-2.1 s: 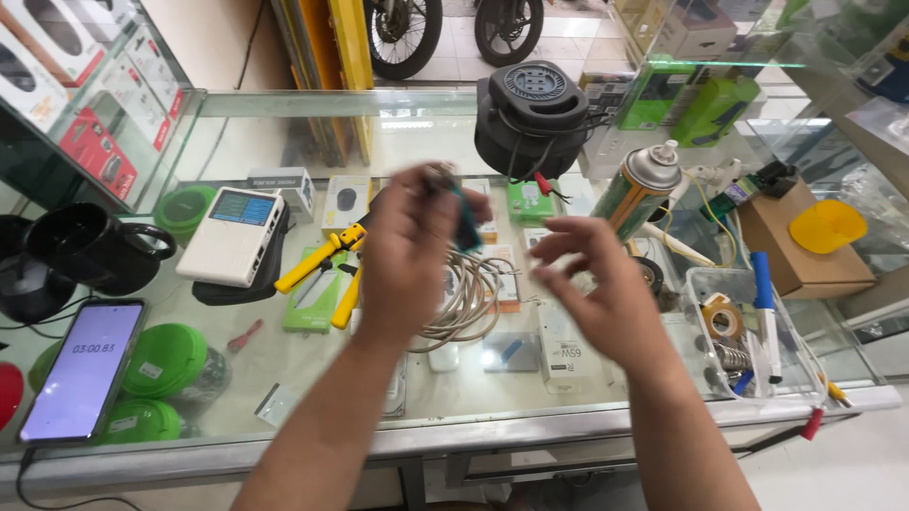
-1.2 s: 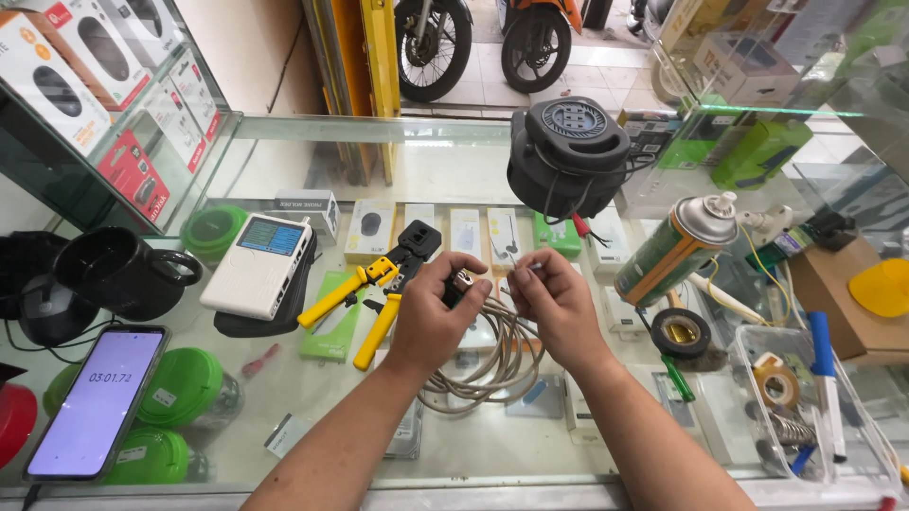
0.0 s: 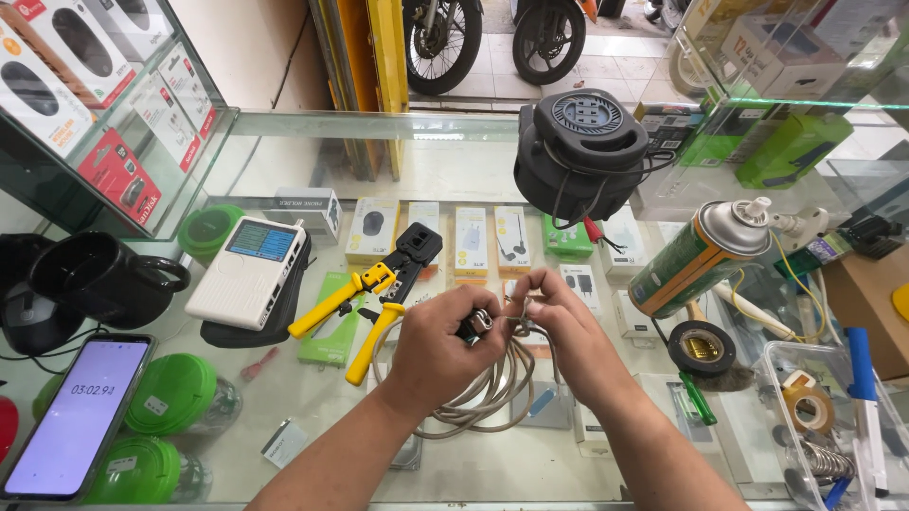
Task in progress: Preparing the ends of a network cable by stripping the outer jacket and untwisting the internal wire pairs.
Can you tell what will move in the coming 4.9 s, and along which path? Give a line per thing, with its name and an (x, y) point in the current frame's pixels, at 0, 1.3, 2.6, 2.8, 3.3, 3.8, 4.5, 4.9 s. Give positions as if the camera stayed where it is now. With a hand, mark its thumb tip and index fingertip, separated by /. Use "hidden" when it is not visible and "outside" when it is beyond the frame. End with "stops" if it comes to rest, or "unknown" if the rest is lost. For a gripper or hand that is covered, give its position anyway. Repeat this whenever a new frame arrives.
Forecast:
teal lighter with metal top: (474, 325) (453, 318) (457, 317) (459, 317) (339, 254) (407, 306) (393, 281) (453, 353)
coiled beige network cable: (469, 375) (457, 386) (457, 385) (456, 384) (448, 375) (455, 382) (447, 380) (466, 395)
left hand: (504, 320)/(498, 320) (447, 301)/(461, 338) (448, 298)/(462, 331) (451, 299)/(467, 330) (371, 243)/(353, 252) (433, 289)/(444, 291) (425, 264)/(411, 278) (498, 342)/(501, 329)
right hand: (536, 303)/(520, 299) (500, 317)/(493, 347) (499, 317)/(491, 343) (500, 318)/(489, 345) (506, 320)/(494, 350) (510, 307)/(502, 339) (508, 309)/(500, 340) (550, 346)/(518, 344)

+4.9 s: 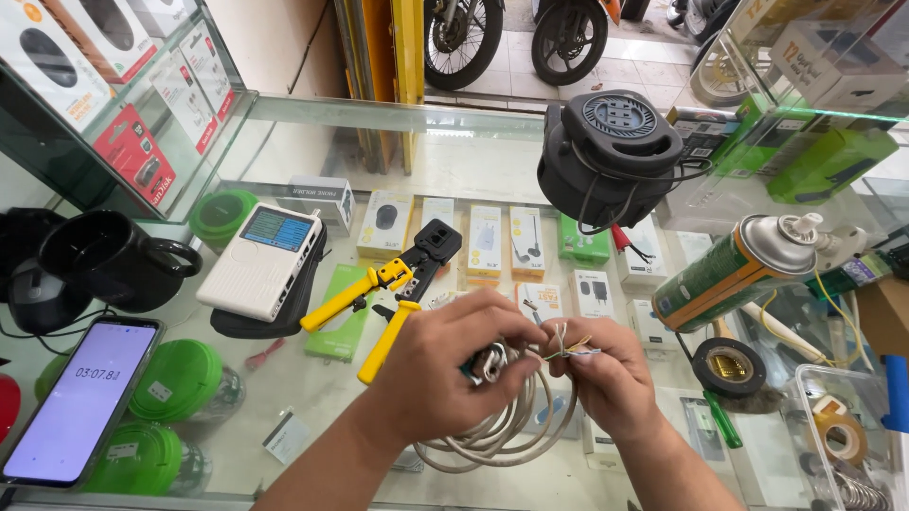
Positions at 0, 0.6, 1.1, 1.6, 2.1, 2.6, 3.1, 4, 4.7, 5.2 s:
teal lighter with metal top: (484, 365) (427, 313) (504, 301) (484, 342) (486, 341) (488, 341) (483, 335) (481, 346) (403, 275) (397, 279)
coiled beige network cable: (497, 412) (502, 389) (492, 415) (475, 422) (475, 423) (472, 423) (477, 424) (485, 429) (472, 414) (477, 408)
left hand: (534, 355)/(538, 342) (466, 302)/(462, 315) (507, 307)/(529, 287) (492, 315)/(486, 364) (478, 316)/(499, 333) (479, 315)/(500, 323) (478, 309)/(489, 340) (502, 323)/(513, 310) (440, 260)/(431, 280) (445, 275)/(431, 281)
right hand: (580, 359)/(545, 355) (594, 328)/(577, 354) (563, 312)/(544, 334) (537, 341)/(526, 363) (532, 342)/(523, 366) (531, 342)/(521, 367) (530, 342)/(521, 367) (545, 335)/(531, 356) (553, 331)/(535, 351) (539, 344)/(545, 335)

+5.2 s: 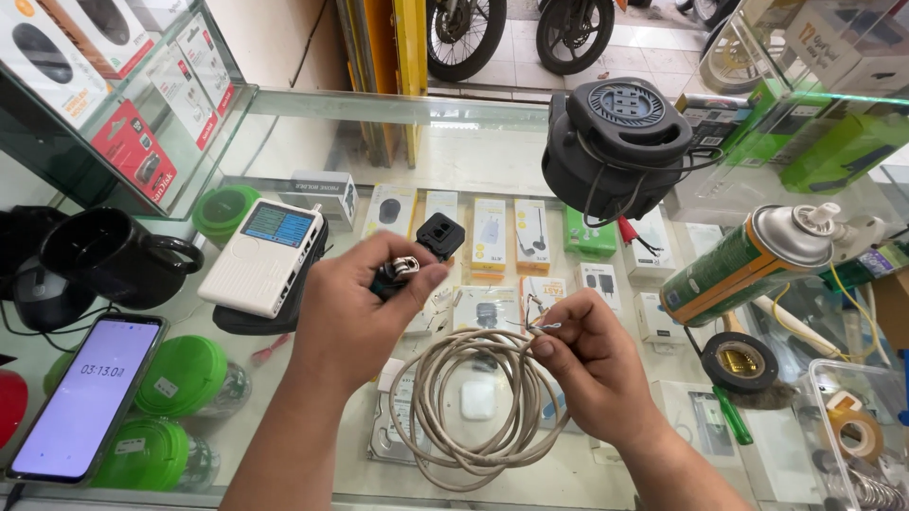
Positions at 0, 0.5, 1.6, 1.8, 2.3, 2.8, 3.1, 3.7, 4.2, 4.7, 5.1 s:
teal lighter with metal top: (395, 275) (435, 306) (463, 325) (467, 321) (484, 313) (482, 346) (481, 340) (482, 337) (481, 336) (480, 335) (470, 330)
coiled beige network cable: (477, 406) (477, 407) (484, 415) (484, 418) (500, 405) (491, 378) stops
left hand: (444, 272)/(430, 277) (489, 311)/(474, 322) (505, 321)/(500, 326) (503, 319)/(500, 324) (486, 301)/(502, 296) (492, 318)/(494, 368) (477, 316)/(480, 366) (473, 317)/(484, 355) (476, 312)/(486, 342) (471, 307)/(495, 319) (469, 294)/(479, 350)
right hand: (541, 341)/(547, 331) (546, 340)/(542, 328) (538, 329)/(534, 329) (542, 327)/(546, 333) (564, 321)/(560, 315) (547, 333)/(541, 324) (536, 338)/(528, 330) stops

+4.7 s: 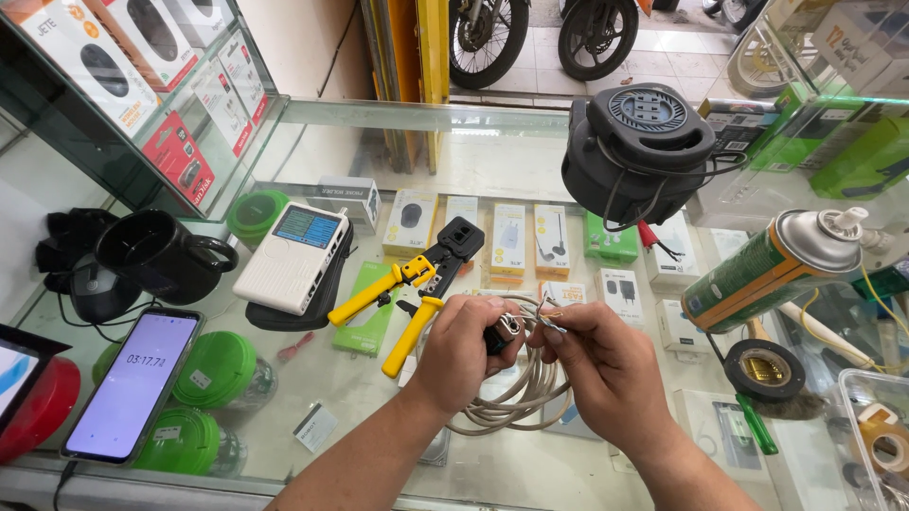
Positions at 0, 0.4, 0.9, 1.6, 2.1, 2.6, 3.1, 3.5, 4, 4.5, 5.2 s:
teal lighter with metal top: (501, 332) (492, 326) (501, 333) (502, 333) (444, 283) (484, 330) (441, 286) (433, 279) (472, 303) (482, 320) (481, 327)
left hand: (493, 305)/(516, 317) (492, 290)/(501, 345) (500, 316)/(499, 360) (500, 311)/(497, 348) (392, 250)/(463, 264) (511, 307)/(518, 288) (459, 272)/(466, 270) (466, 266)/(465, 258) (509, 299)/(491, 289) (532, 324)/(541, 321) (526, 321)/(531, 320)
right hand: (557, 333)/(550, 325) (561, 331)/(556, 325) (556, 333)/(549, 330) (556, 333)/(548, 328) (563, 332)/(552, 319) (563, 332)/(558, 322) (569, 325)/(564, 315) (582, 325)/(575, 316) (570, 345)/(568, 323) (560, 351)/(553, 349) (557, 349)/(550, 331)

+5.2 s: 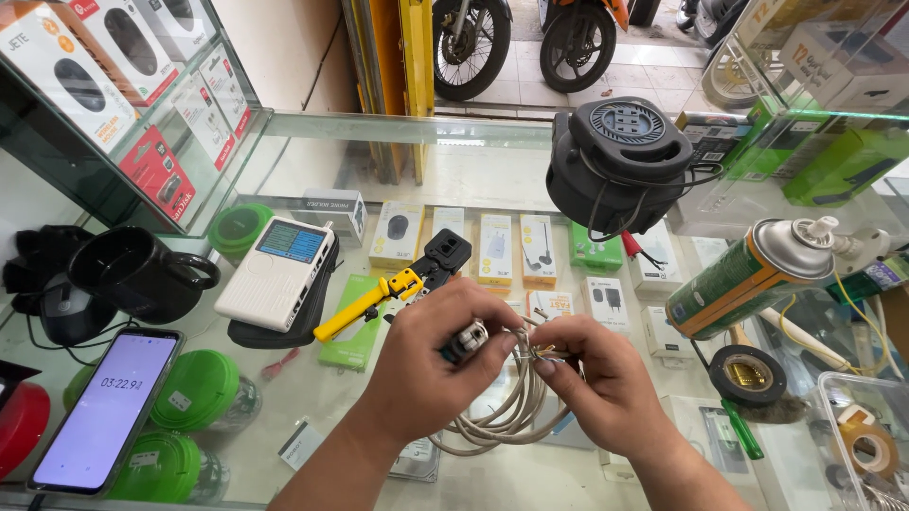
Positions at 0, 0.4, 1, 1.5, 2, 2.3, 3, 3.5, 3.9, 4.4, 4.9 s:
teal lighter with metal top: (464, 342) (471, 350) (466, 330) (483, 349) (497, 350) (499, 350) (501, 352) (485, 320) (451, 287) (460, 315) (413, 292)
coiled beige network cable: (500, 395) (502, 398) (502, 394) (504, 411) (506, 422) (507, 421) (506, 421) (507, 412) (499, 408) stops
left hand: (510, 334)/(514, 334) (517, 338)/(520, 336) (504, 329)/(521, 310) (495, 317)/(485, 358) (491, 322)/(504, 350) (490, 321)/(510, 348) (492, 322)/(502, 355) (463, 278)/(503, 318) (484, 284)/(485, 275) (500, 316)/(496, 325) (449, 280)/(452, 279)
right hand: (542, 361)/(534, 343) (541, 360)/(528, 351) (537, 358)/(525, 351) (540, 358)/(533, 368) (533, 364)/(543, 393) (530, 365)/(539, 392) (530, 364)/(543, 394) (529, 369)/(531, 390) (527, 384)/(531, 393) (534, 359)/(530, 355) (525, 369)/(524, 374)

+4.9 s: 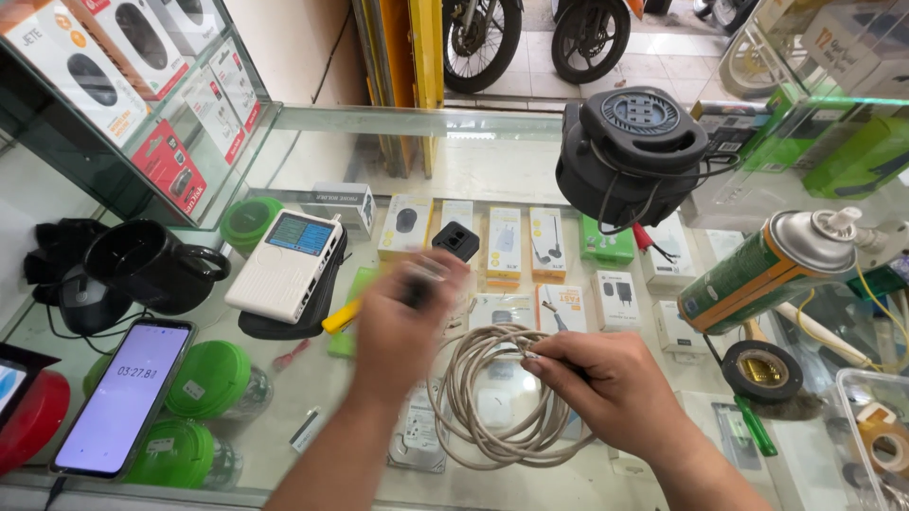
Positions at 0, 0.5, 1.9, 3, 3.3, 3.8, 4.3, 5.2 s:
teal lighter with metal top: (420, 285) (472, 323) (474, 341) (462, 361) (468, 371) (480, 372) (465, 355) (486, 368)
coiled beige network cable: (508, 396) (511, 399) (505, 416) (503, 423) (498, 427) (497, 429) (496, 428) (490, 428)
left hand: (457, 274)/(460, 273) (508, 316)/(519, 303) (504, 336)/(521, 318) (493, 344)/(509, 333) (478, 373)/(501, 364) (487, 384)/(504, 370) (508, 357)/(512, 355) (518, 378)/(514, 370)
right hand: (533, 363)/(532, 369) (539, 355)/(532, 353) (567, 350)/(546, 374) (540, 368)/(527, 392) (537, 384)/(507, 379) (538, 393)/(506, 384) (538, 388)/(523, 395) (539, 394)/(520, 400)

